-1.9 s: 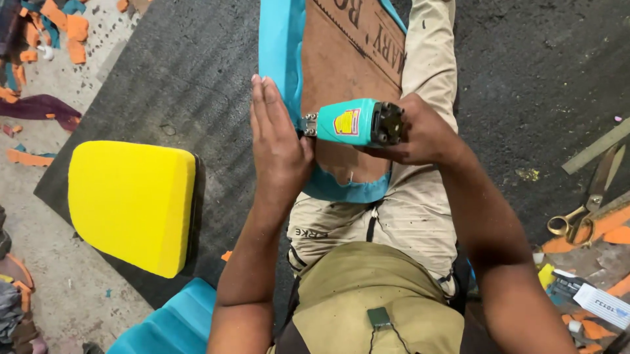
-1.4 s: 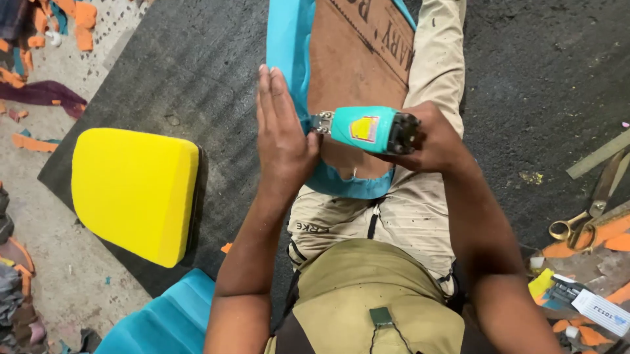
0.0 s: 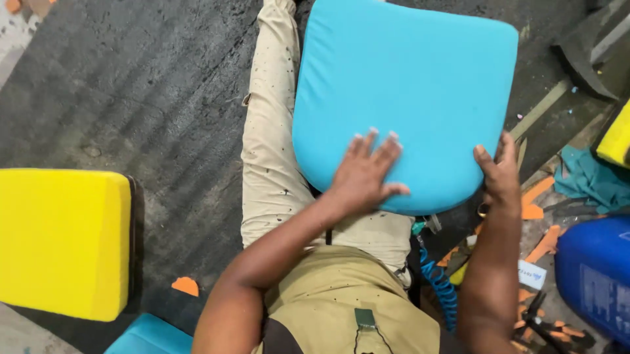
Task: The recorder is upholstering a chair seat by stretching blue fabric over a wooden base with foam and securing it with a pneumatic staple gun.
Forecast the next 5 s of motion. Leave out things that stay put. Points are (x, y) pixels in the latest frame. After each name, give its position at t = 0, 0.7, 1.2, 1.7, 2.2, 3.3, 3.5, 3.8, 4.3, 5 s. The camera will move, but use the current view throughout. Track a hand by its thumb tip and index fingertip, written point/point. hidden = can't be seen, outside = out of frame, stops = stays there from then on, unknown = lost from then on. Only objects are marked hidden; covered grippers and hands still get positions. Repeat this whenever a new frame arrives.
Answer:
blue fabric-covered chair seat with wooden base: (406, 103) (390, 94) (378, 69) (366, 67) (334, 72) (281, 38) (296, 35) (322, 59) (310, 79) (351, 89)
left hand: (405, 185)/(398, 137) (308, 49)/(312, 69) (238, 18)/(253, 32) (196, 17)/(216, 26) (227, 23)/(242, 31) (225, 23)/(232, 4) (250, 44)/(262, 31) (299, 104)/(304, 70) (264, 116)/(289, 59) (344, 131)/(330, 66)
right hand: (475, 148)/(493, 126) (490, 95)/(474, 90) (539, 66)/(528, 35) (568, 41)/(555, 4) (454, 47)/(428, 42) (350, 63)/(365, 63) (351, 66)/(362, 66) (362, 57)/(354, 33) (361, 75)/(353, 59) (393, 61)/(407, 64)

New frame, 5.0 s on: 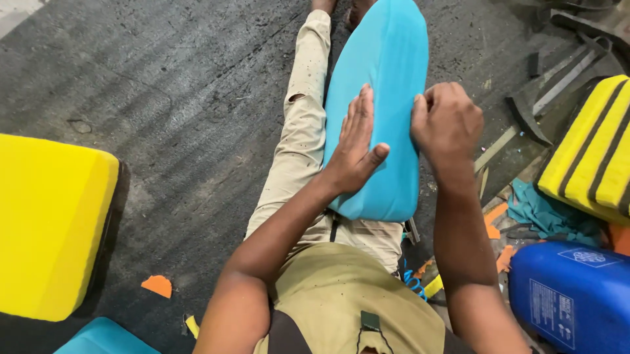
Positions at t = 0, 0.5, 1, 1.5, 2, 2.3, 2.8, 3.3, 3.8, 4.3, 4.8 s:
blue fabric-covered chair seat with wooden base: (382, 113) (384, 111) (355, 107) (314, 102) (298, 102) (301, 104) (307, 107) (307, 109) (341, 106) (343, 115) (371, 123)
teal pneumatic staple gun: (411, 231) (411, 231) (411, 231) (411, 231) (411, 231) (399, 199) (428, 153) (366, 82) (422, 152) (421, 176) (421, 176)
left hand: (385, 147)/(366, 90) (393, 153)/(372, 89) (312, 83)/(322, 44) (323, 91)/(283, 42) (285, 82)/(241, 45) (290, 87)/(247, 44) (300, 97)/(255, 49) (302, 98)/(259, 46) (342, 102)/(286, 50) (286, 173)/(301, 117) (341, 180)/(336, 121)
right hand: (418, 96)/(428, 101) (431, 92)/(430, 80) (395, 89)/(387, 98) (351, 90)/(347, 99) (314, 91)/(312, 94) (382, 201)/(392, 192) (413, 166)/(419, 158) (345, 115)/(343, 91) (407, 164)/(416, 159) (344, 184)/(350, 183) (393, 178)/(395, 173)

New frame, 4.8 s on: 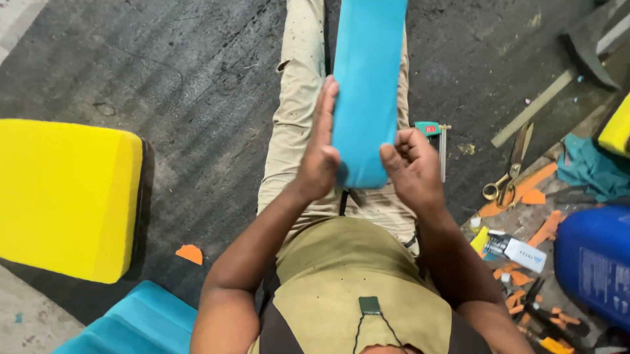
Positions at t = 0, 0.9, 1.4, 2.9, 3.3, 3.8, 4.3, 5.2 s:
blue fabric-covered chair seat with wooden base: (368, 84) (368, 89) (329, 82) (319, 78) (319, 85) (323, 84) (307, 63) (289, 57)
teal pneumatic staple gun: (432, 143) (432, 143) (432, 143) (380, 127) (364, 130) (442, 136) (438, 137) (428, 140)
left hand: (326, 151)/(330, 84) (407, 133)/(411, 128) (305, 114)/(291, 65) (307, 131)/(264, 73) (306, 132)/(263, 72) (311, 120)/(269, 70) outside outside
right hand: (396, 144)/(400, 139) (395, 140)/(400, 141) (359, 139)/(356, 147) (391, 138)/(392, 118) (359, 159)/(364, 123) (430, 147)/(448, 142) outside outside

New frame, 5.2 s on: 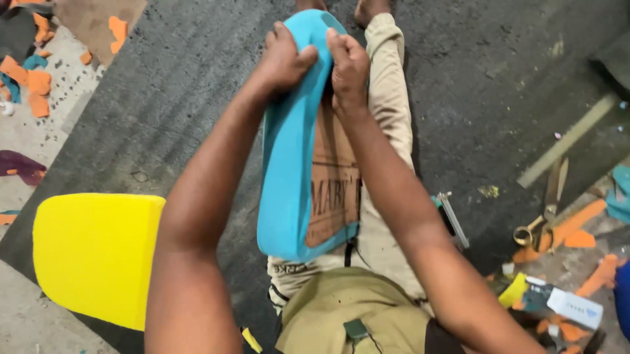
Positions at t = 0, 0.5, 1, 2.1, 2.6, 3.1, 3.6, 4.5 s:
blue fabric-covered chair seat with wooden base: (310, 143) (323, 132) (327, 142) (341, 139) (351, 132) stops
teal pneumatic staple gun: (449, 218) (451, 220) (429, 116) (475, 145) (452, 218) (443, 223) (412, 214) (447, 214)
left hand: (315, 51)/(276, 22) (327, 58)/(305, 53) (331, 64)/(305, 55) (356, 69)/(323, 9) (342, 221)/(345, 189) (328, 196)/(375, 202) (326, 190)/(371, 199) (344, 180)/(387, 195)
right hand: (345, 36)/(341, 50) (440, 220)/(449, 217) (413, 137)/(423, 114) (439, 152)/(444, 142) (398, 317)/(431, 259) (435, 265)/(410, 246) (472, 257)/(469, 259) (470, 261)/(465, 263)

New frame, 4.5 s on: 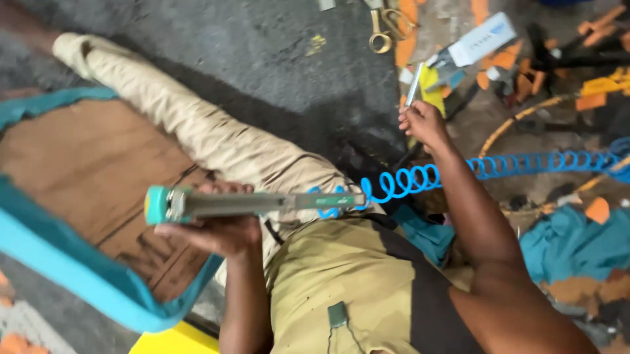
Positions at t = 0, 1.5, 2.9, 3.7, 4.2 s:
blue fabric-covered chair seat with wooden base: (98, 206) (98, 206) (98, 206) (124, 225) (145, 185)
teal pneumatic staple gun: (217, 205) (228, 207) (303, 86) (278, 106) (278, 106)
strip of staples: (414, 86) (293, 194) hidden hidden hidden
left hand: (159, 240)/(214, 200) (210, 168)/(251, 142) outside/(289, 306) (28, 148)/outside (35, 141)/outside
right hand: (404, 107)/(402, 113) (293, 204)/(289, 185) (325, 85)/(332, 69) (27, 113)/(55, 126) (205, 92)/(205, 88)

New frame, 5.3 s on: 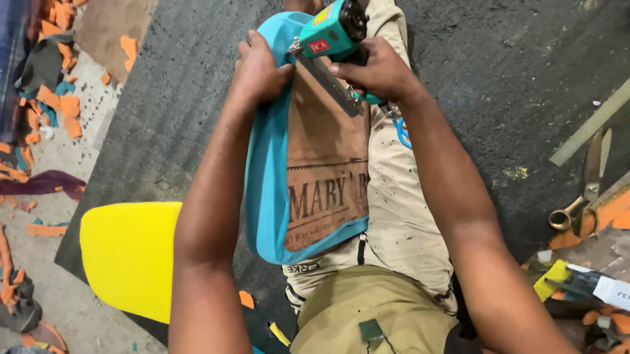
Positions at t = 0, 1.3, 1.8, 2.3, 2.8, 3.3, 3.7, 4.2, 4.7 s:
blue fabric-covered chair seat with wooden base: (310, 146) (301, 157) (287, 201) (280, 202) (272, 192) (281, 178) (267, 142) (312, 160) (307, 164)
teal pneumatic staple gun: (333, 49) (454, 275) (454, 275) (454, 275) (454, 275) (454, 275) (454, 275) (482, 179) (294, 199)
left hand: (293, 68)/(247, 27) (253, 63)/(219, 15) (290, 201)/(191, 163) (249, 214)/(166, 179) (228, 197)/(225, 197) (234, 173)/(221, 163) (209, 164)/(159, 126) (251, 132)/(198, 99) (245, 144)/(194, 113)
right hand: (334, 73)/(340, 69) (448, 170)/(470, 150) (293, 154)/(300, 170) (274, 161)/(280, 177) (248, 169)/(253, 175) (236, 169)/(240, 170) (380, 157)/(380, 153) (468, 182)/(482, 178) (318, 181)/(309, 162)

